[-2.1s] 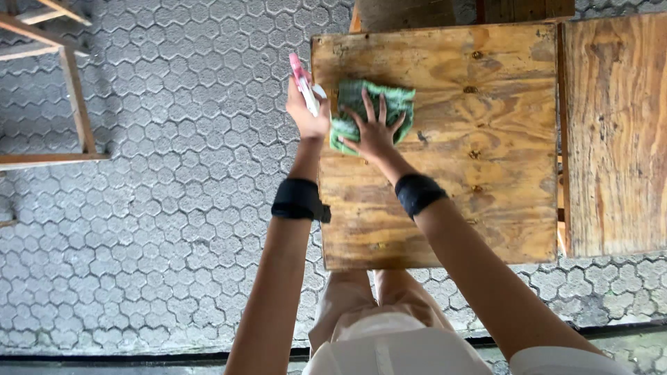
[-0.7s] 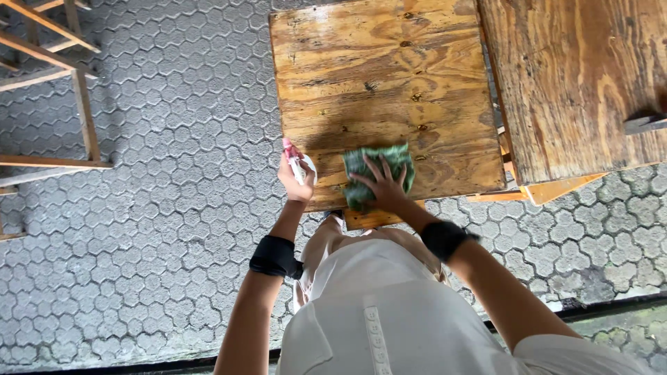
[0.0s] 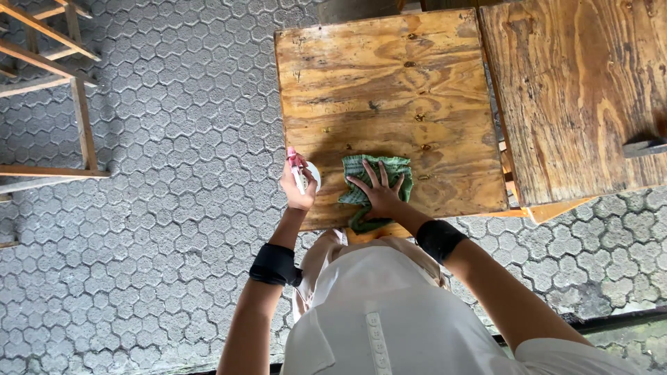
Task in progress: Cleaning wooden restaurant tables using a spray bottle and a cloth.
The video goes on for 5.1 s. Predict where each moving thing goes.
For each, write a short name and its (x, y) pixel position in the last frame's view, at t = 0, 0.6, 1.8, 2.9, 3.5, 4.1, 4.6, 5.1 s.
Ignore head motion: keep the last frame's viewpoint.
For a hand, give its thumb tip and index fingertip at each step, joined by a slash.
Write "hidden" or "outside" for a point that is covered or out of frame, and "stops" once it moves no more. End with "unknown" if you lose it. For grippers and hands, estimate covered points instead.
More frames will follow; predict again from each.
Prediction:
white spray bottle with pink nozzle: (303, 175) (249, 27) outside (345, 159) (416, 191) stops
green striped cloth: (377, 185) (315, 63) outside (386, 163) (429, 191) (429, 191) (429, 191) (437, 175)
light square plywood table: (388, 121) (388, 121) (388, 121) (388, 121) (388, 121) (388, 121) (383, 126) (400, 113)
left hand: (308, 173)/(302, 158) (297, 121)/(288, 105) (296, 36)/(290, 21) (320, 154)/(328, 152) (330, 206)/(314, 202) (334, 230)/(330, 226) (361, 234)/(362, 234) (355, 195)/(342, 136)
right hand: (362, 224)/(348, 180) (317, 151)/(314, 102) (317, 76)/(326, 49) (357, 194)/(358, 163) (424, 209)/(454, 214) (418, 216)/(411, 218) (439, 212)/(435, 210) (391, 192)/(418, 146)

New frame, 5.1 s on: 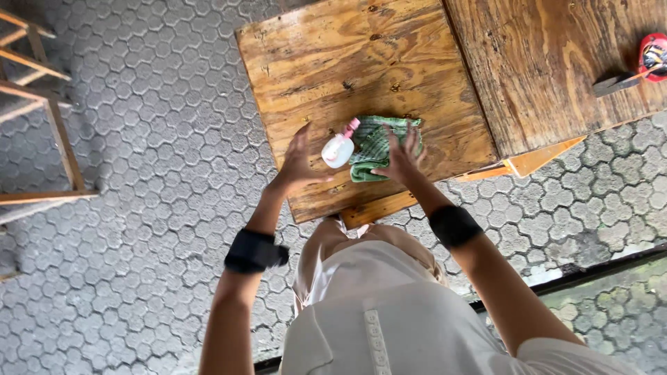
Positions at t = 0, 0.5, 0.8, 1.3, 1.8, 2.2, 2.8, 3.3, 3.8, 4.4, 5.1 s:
white spray bottle with pink nozzle: (338, 149) (328, 112) (319, 112) (352, 91) (399, 66) (386, 65) (362, 72) (380, 60) (406, 86) (417, 164) (439, 29)
green striped cloth: (382, 147) (382, 125) (456, 136) (379, 144) (479, 70) (437, 111) (414, 75) (424, 58) (472, 82) (516, 155) (505, 4)
left hand: (331, 179)/(309, 122) (347, 147)/(341, 117) (341, 152)/(342, 129) (339, 150)/(336, 130) (344, 148)/(335, 128) (339, 142)/(332, 122) (342, 139)/(332, 118) (337, 138)/(323, 118) (345, 137)/(327, 120) (361, 158)/(352, 143) (373, 129)/(365, 121)
right hand: (371, 171)/(391, 122) (370, 167)/(368, 136) (435, 166)/(449, 138) (357, 196)/(337, 183) (415, 148)/(422, 109) (396, 183)/(381, 151) (371, 151)/(368, 113) (367, 141)/(365, 100) (397, 155)/(396, 116) (422, 178)/(434, 138) (409, 115)/(421, 66)

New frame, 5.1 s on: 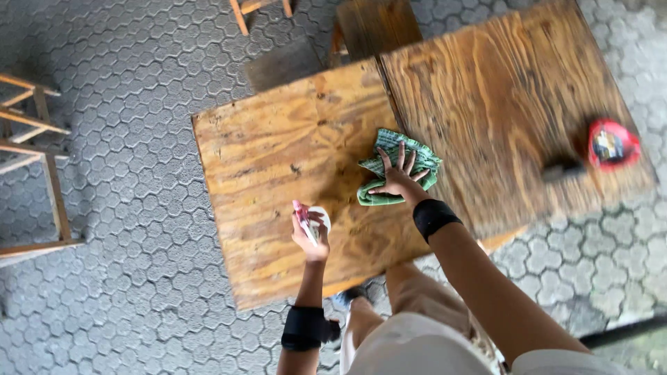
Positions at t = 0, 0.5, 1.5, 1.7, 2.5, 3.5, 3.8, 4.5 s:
white spray bottle with pink nozzle: (312, 222) (330, 187) (319, 234) (314, 240) (324, 232) (321, 233) (320, 240) (311, 255)
green striped cloth: (399, 167) (373, 95) (401, 234) (396, 240) (353, 134) (373, 185) (396, 237) (360, 202)
left hand: (321, 222)/(313, 214) (320, 181)/(325, 175) (329, 233)/(315, 215) (322, 237)/(310, 224) (332, 228)/(315, 215) (328, 228)/(312, 215) (328, 235)/(310, 221) (318, 252)/(299, 234)
right hand: (367, 195)/(379, 147) (346, 118)/(354, 78) (382, 265)/(387, 221) (388, 275)/(386, 234) (335, 162)/(350, 109) (368, 214)/(366, 186) (389, 267)/(384, 238) (348, 215)/(346, 192)

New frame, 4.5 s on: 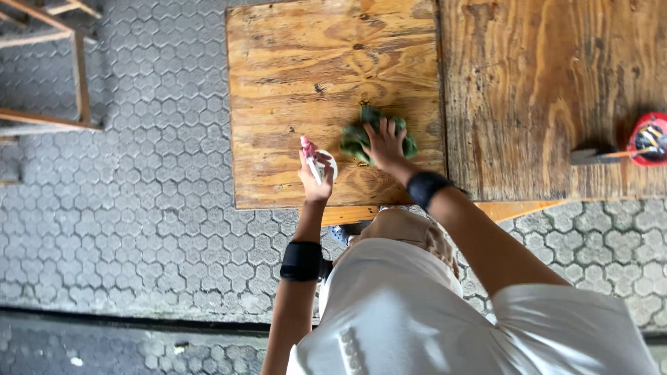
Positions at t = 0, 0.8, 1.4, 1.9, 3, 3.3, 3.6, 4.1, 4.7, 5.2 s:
white spray bottle with pink nozzle: (319, 165) (324, 137) (331, 144) (343, 135) (331, 164) (335, 205) (331, 205) (339, 149) (343, 124) (339, 168)
green striped cloth: (377, 139) (407, 185) (393, 122) (388, 55) (412, 191) (417, 188) (417, 177) (403, 74) (389, 25) (418, 176)
left hand: (327, 164)/(312, 141) (330, 129)/(314, 110) (316, 131)/(325, 127) (352, 143)/(339, 125) (341, 165)/(329, 140) (348, 177)/(347, 173) (339, 178)/(339, 172) (338, 122)/(339, 119) (347, 118)/(342, 108) (346, 152)/(342, 133)
right hand: (362, 149)/(366, 124) (389, 194)/(396, 172) (374, 130)/(382, 110) (370, 54)/(385, 40) (395, 193)/(420, 176) (392, 200)/(417, 173) (390, 188)/(406, 158) (383, 87)/(387, 64) (369, 33)/(375, 13) (397, 189)/(402, 167)

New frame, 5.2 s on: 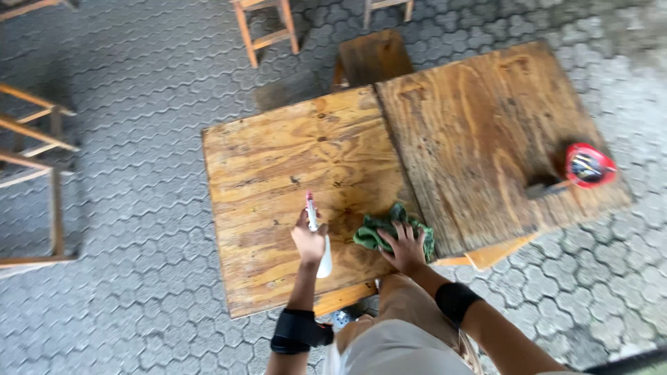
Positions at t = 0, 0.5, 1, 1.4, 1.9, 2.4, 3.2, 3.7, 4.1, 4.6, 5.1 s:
white spray bottle with pink nozzle: (320, 242) (314, 239) (314, 212) (316, 203) (313, 225) (308, 249) (314, 228) (307, 212) (307, 229) (295, 259) (279, 275)
green striped cloth: (395, 232) (391, 222) (370, 119) (376, 87) (379, 162) (385, 235) (350, 136) (345, 112) (332, 154) (358, 237) (359, 227)
left hand: (323, 225)/(316, 210) (315, 225)/(309, 209) (312, 206)/(298, 182) (310, 196)/(304, 184) (308, 213)/(303, 199) (311, 244)/(305, 230) (322, 232)/(312, 220) (310, 214)/(306, 206) (311, 228)/(303, 220) (301, 255)/(290, 242) (279, 270)/(268, 261)
right hand: (380, 248)/(378, 228) (374, 237)/(374, 211) (351, 126)/(359, 105) (358, 92)/(367, 72) (363, 175)/(368, 150) (372, 252)/(374, 225) (335, 147)/(340, 126) (330, 118)/(337, 99) (323, 172)/(318, 155) (346, 255)/(339, 236) (340, 239)/(342, 216)

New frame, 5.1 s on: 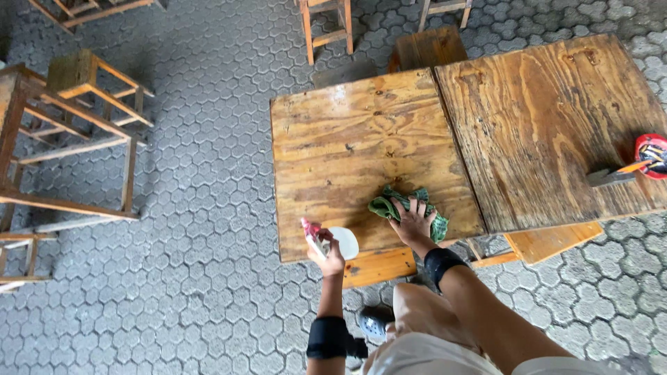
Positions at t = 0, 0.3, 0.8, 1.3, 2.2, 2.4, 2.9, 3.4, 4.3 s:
white spray bottle with pink nozzle: (332, 242) (330, 224) (322, 189) (328, 186) (328, 236) (330, 225) (326, 196) (329, 201) (318, 233)
green striped cloth: (410, 210) (395, 172) (390, 116) (386, 130) (390, 219) (381, 189) (358, 121) (356, 111) (376, 235)
left hand: (333, 237)/(323, 227) (333, 216)/(321, 207) (328, 190)/(325, 185) (331, 182)/(324, 178) (331, 233)/(321, 216) (330, 218)/(321, 206) (326, 197)/(324, 189) (329, 197)/(325, 191) (323, 230)/(315, 222)
right hand: (389, 221)/(393, 198) (375, 177)/(385, 157) (373, 123)/(379, 105) (370, 145)/(370, 129) (371, 236)/(372, 215) (359, 201)/(365, 181) (337, 129)/(346, 115) (337, 120)/(343, 107) (361, 258)/(357, 237)

